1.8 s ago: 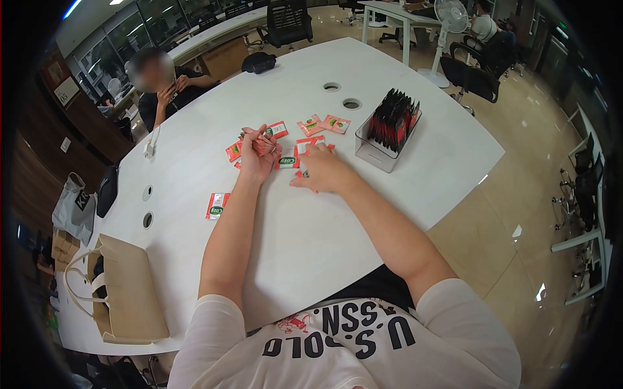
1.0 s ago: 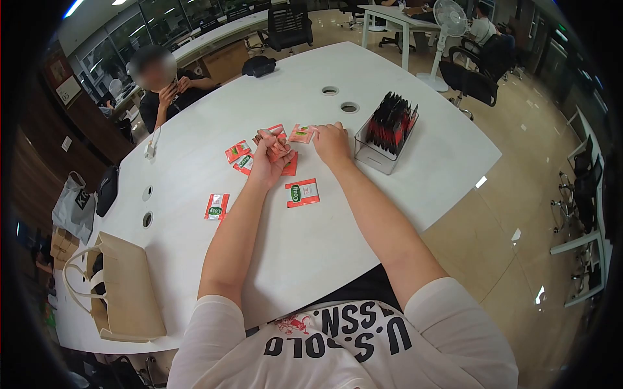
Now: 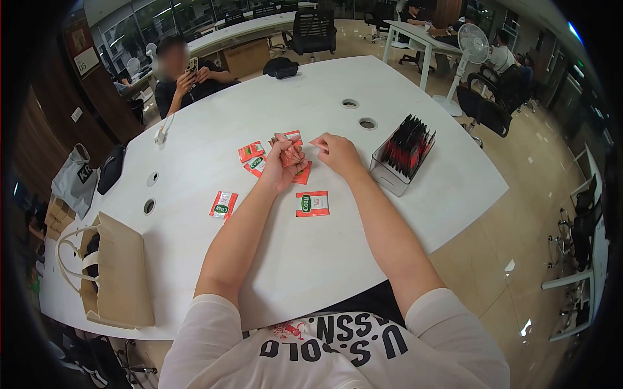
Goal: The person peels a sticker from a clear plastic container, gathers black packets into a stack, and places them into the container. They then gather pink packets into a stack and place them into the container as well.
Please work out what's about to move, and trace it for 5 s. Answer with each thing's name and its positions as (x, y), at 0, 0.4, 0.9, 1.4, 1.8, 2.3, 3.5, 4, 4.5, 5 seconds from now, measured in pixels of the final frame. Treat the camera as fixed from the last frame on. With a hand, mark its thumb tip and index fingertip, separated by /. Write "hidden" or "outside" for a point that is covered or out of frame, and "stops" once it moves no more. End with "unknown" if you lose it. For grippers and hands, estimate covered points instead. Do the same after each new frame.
stack of pink packets: (289, 153) (288, 155) (293, 156) (296, 157) (297, 158) (299, 132) (308, 136) (355, 133) (395, 159) (392, 168)
pink tea packet: (318, 143) (298, 129) hidden hidden hidden hidden hidden hidden hidden hidden
left hand: (287, 141)/(297, 138) (283, 139)/(300, 138) (284, 137)/(302, 136) (300, 151)/(311, 150) (296, 148)/(311, 148) (313, 142)/(305, 130) (311, 145)/(300, 119) (350, 172)/(325, 110) (372, 216)/(369, 177) (373, 217)/(371, 188)
right hand: (321, 152)/(321, 143) (314, 137)/(306, 123) (292, 167)/(288, 139) (291, 181)/(292, 127) (293, 173)/(289, 129) (296, 146)/(309, 110) (311, 136)/(300, 129) (351, 151)/(345, 125) (402, 170)/(393, 158) (402, 174)/(390, 165)

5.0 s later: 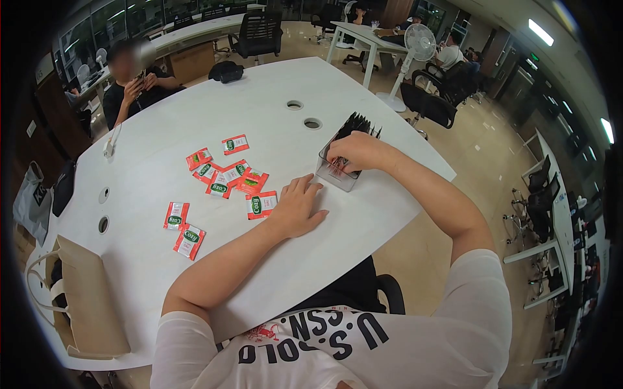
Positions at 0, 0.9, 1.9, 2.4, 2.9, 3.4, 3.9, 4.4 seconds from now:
stack of pink packets: (338, 165) (333, 169) (325, 166) stops
right hand: (348, 170)/(336, 162) (342, 168)/(337, 163) (341, 169)/(313, 146) (343, 169)/(311, 143) (341, 167)/(311, 149) stops

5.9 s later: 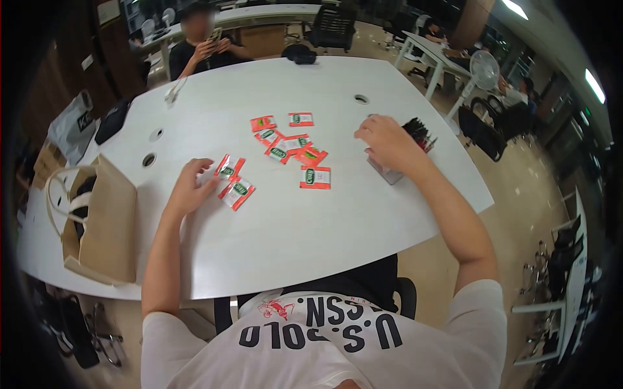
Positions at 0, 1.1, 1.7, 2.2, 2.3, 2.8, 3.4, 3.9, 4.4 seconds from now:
red Cozy tea packet: (315, 178) (295, 170) (271, 180) (271, 182) (275, 170) (278, 168) hidden hidden hidden
red Cozy tea packet: (230, 167) (247, 183) (258, 183) hidden hidden hidden hidden hidden hidden
red Cozy tea packet: (237, 193) (237, 193) (234, 204) (242, 187) (253, 180) (260, 172) hidden hidden hidden
red Cozy tea packet: (311, 156) (311, 156) (311, 156) (311, 156) (311, 156) (311, 156) (302, 147) (257, 160) hidden
stack of red tea packets: hidden hidden hidden hidden hidden (266, 171) (241, 161) (251, 163) (237, 160)
left hand: (216, 180)/(211, 165) (242, 192)/(239, 174) (239, 203)/(235, 185) (246, 180)/(243, 186) (254, 171)/(253, 177) (262, 160)/(262, 164) (235, 151)/(243, 152) (249, 149)/(263, 150) (241, 151)/(247, 147)
right hand: (369, 152)/(358, 139) (294, 183)/(294, 173) (275, 193)/(274, 164) (277, 196)/(278, 178) (275, 188)/(276, 177) (271, 197)/(273, 166) (297, 147)/(304, 145) (267, 166)/(271, 172) (291, 165)/(293, 148)

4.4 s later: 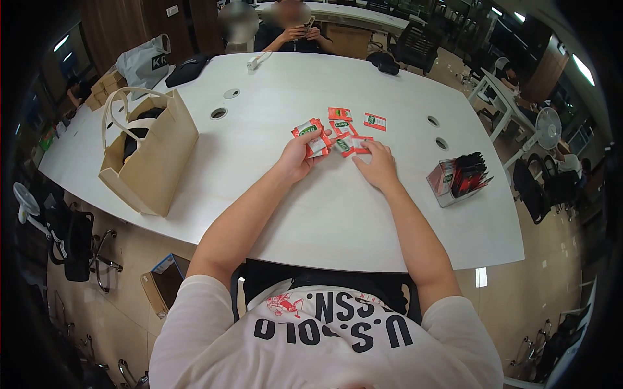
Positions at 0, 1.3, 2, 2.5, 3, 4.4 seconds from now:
red Cozy tea packet: (375, 122) (375, 122) (375, 122) (375, 122) (375, 122) (346, 139)
red Cozy tea packet: (345, 145) hidden (340, 152) (326, 147) hidden hidden
red Cozy tea packet: (361, 145) (341, 148) hidden hidden hidden hidden
stack of red tea packets: (311, 137) (320, 143) (305, 136) (321, 143) (297, 132) (304, 135)
left hand: (318, 130)/(324, 129) (321, 132)/(329, 137) (310, 126)/(316, 129) (326, 131)/(336, 139) (300, 121)/(305, 122) (309, 124)/(314, 126)
right hand: (357, 159)/(364, 145) (351, 156)/(347, 139) (346, 159)/(352, 161) (334, 157)/(333, 149) (339, 142)/(346, 134) (343, 143)/(352, 136)

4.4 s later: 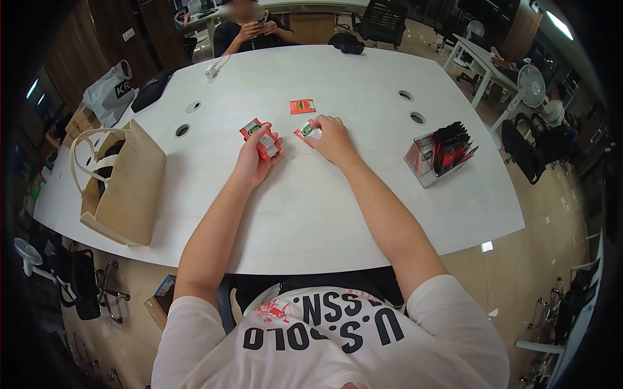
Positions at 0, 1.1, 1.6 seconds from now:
right hand: (306, 137)/(315, 129) (307, 115)/(308, 105) (304, 102)/(302, 105)

